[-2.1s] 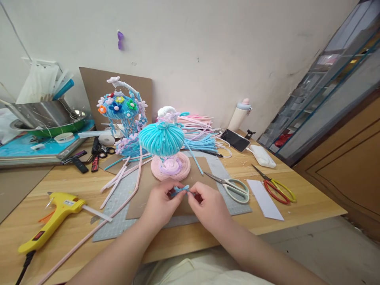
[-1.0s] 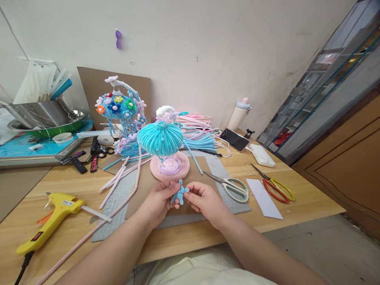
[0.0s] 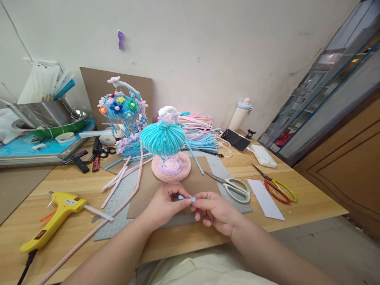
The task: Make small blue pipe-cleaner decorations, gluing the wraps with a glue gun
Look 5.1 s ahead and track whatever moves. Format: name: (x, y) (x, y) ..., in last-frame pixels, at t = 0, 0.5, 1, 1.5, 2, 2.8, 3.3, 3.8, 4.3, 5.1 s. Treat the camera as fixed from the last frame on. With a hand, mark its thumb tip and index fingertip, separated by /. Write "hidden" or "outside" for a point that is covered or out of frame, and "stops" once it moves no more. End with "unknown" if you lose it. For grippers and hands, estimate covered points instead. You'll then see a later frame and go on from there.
small blue pipe-cleaner star: (186, 199) (186, 196) (183, 197) (184, 193) (183, 181) (181, 187) (181, 192) (182, 187) (182, 187) (183, 195)
left hand: (193, 200)/(191, 201) (192, 196)/(191, 198) (189, 190)/(184, 194) (189, 190)/(184, 192) (188, 172)/(184, 176) (187, 179)/(181, 186) (187, 182)/(181, 188) (188, 179)/(182, 185) (188, 179)/(182, 186) (190, 183)/(184, 193)
right hand: (191, 202)/(191, 203) (191, 197)/(190, 195) (190, 198)/(188, 202) (190, 197)/(190, 197) (188, 180)/(189, 183) (186, 188)/(186, 187) (191, 189)/(188, 197) (187, 180)/(190, 190) (186, 183)/(190, 191) (188, 202)/(195, 202)

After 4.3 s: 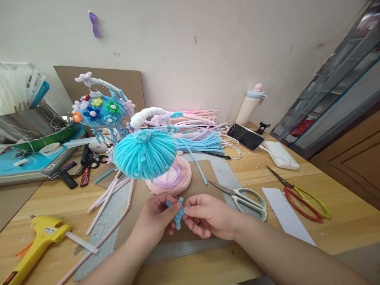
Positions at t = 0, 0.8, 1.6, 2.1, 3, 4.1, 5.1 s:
small blue pipe-cleaner star: (178, 212) (179, 223) (179, 201) (185, 201) stops
left hand: (185, 202)/(179, 208) (187, 208)/(181, 218) (180, 198)/(177, 200) (185, 204)/(180, 204) (182, 199)/(182, 200) (183, 203)/(183, 211) (183, 201)/(181, 206)
right hand: (182, 209)/(188, 218) (186, 230)/(195, 231) (180, 204)/(188, 212) (182, 206)/(184, 204) (181, 199)/(186, 200) (177, 205)/(184, 206) (180, 201)/(181, 205)

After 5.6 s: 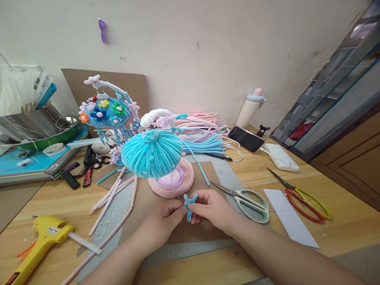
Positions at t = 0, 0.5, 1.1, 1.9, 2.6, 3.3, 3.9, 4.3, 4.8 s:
left hand: (187, 207)/(184, 225) (188, 209)/(187, 225) (186, 203)/(183, 215) (183, 202)/(185, 218) (188, 204)/(186, 211) (184, 212)/(182, 219) (186, 201)/(186, 203) (184, 205)/(187, 213) (181, 209)/(180, 217)
right hand: (185, 206)/(188, 210) (187, 209)/(188, 211) (185, 201)/(188, 202) (187, 206)/(189, 213) (186, 200)/(186, 199) (186, 212)/(189, 210) (186, 204)/(188, 200) (187, 206)/(184, 204) (189, 209)/(189, 211)

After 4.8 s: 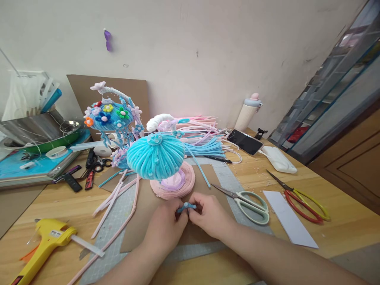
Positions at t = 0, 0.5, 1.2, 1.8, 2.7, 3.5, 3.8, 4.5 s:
small blue pipe-cleaner star: (186, 207) (186, 204) (189, 202) (189, 194) (185, 200) (186, 205) (182, 201) (187, 198)
left hand: (183, 211)/(183, 219) (186, 207)/(187, 213) (188, 203)/(184, 217) (188, 196)/(187, 206) (187, 198)/(184, 197) (188, 206)/(188, 205) (176, 207)/(183, 200) (189, 201)/(190, 201)
right hand: (191, 211)/(191, 212) (190, 207)/(189, 209) (185, 206)/(184, 200) (189, 194)/(189, 196) (193, 197)/(191, 193) (190, 203)/(187, 206) (194, 207)/(193, 205) (192, 201)/(193, 204)

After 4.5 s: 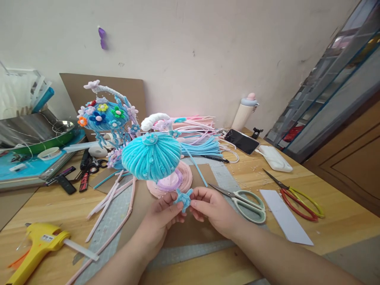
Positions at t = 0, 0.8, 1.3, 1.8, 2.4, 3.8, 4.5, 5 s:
small blue pipe-cleaner star: (183, 199) (178, 199) (180, 204) (181, 208) (183, 210) (180, 206) (181, 211) (183, 216)
long blue pipe cleaner: (196, 167) (196, 167) (196, 164) (282, 142) (216, 208) stops
left hand: (185, 202)/(187, 201) (181, 201)/(179, 199) (179, 203)/(181, 200) (181, 212)/(183, 207) (174, 217)/(187, 215) (180, 201)/(177, 199) (182, 208)/(182, 206) (183, 202)/(180, 208)
right hand: (188, 202)/(190, 204) (203, 172)/(199, 177) (202, 176)/(201, 182) (270, 161)/(276, 137) (188, 211)/(186, 197) (187, 214)/(188, 208) (186, 209)/(186, 210) (185, 206)/(189, 208)

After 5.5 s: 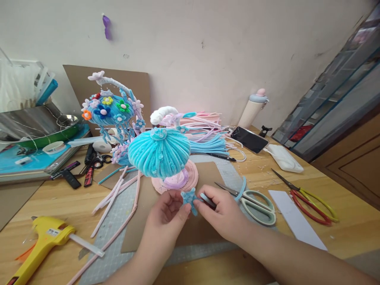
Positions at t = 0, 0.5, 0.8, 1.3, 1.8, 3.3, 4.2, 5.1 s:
long blue pipe cleaner: (228, 206) (228, 206) (229, 207) (228, 207) (227, 211) (230, 213) stops
left hand: (192, 203)/(186, 200) (190, 202)/(189, 209) (189, 201)/(184, 210) (188, 206)/(189, 202) (190, 204)/(186, 212) (184, 196)/(188, 199) (188, 198)/(189, 195) (194, 210)/(193, 200)
right hand: (196, 201)/(200, 209) (195, 200)/(194, 208) (194, 200)/(192, 205) (192, 204)/(188, 201) (190, 206)/(194, 209) (194, 195)/(193, 192) (189, 203)/(195, 200) (192, 197)/(194, 196)

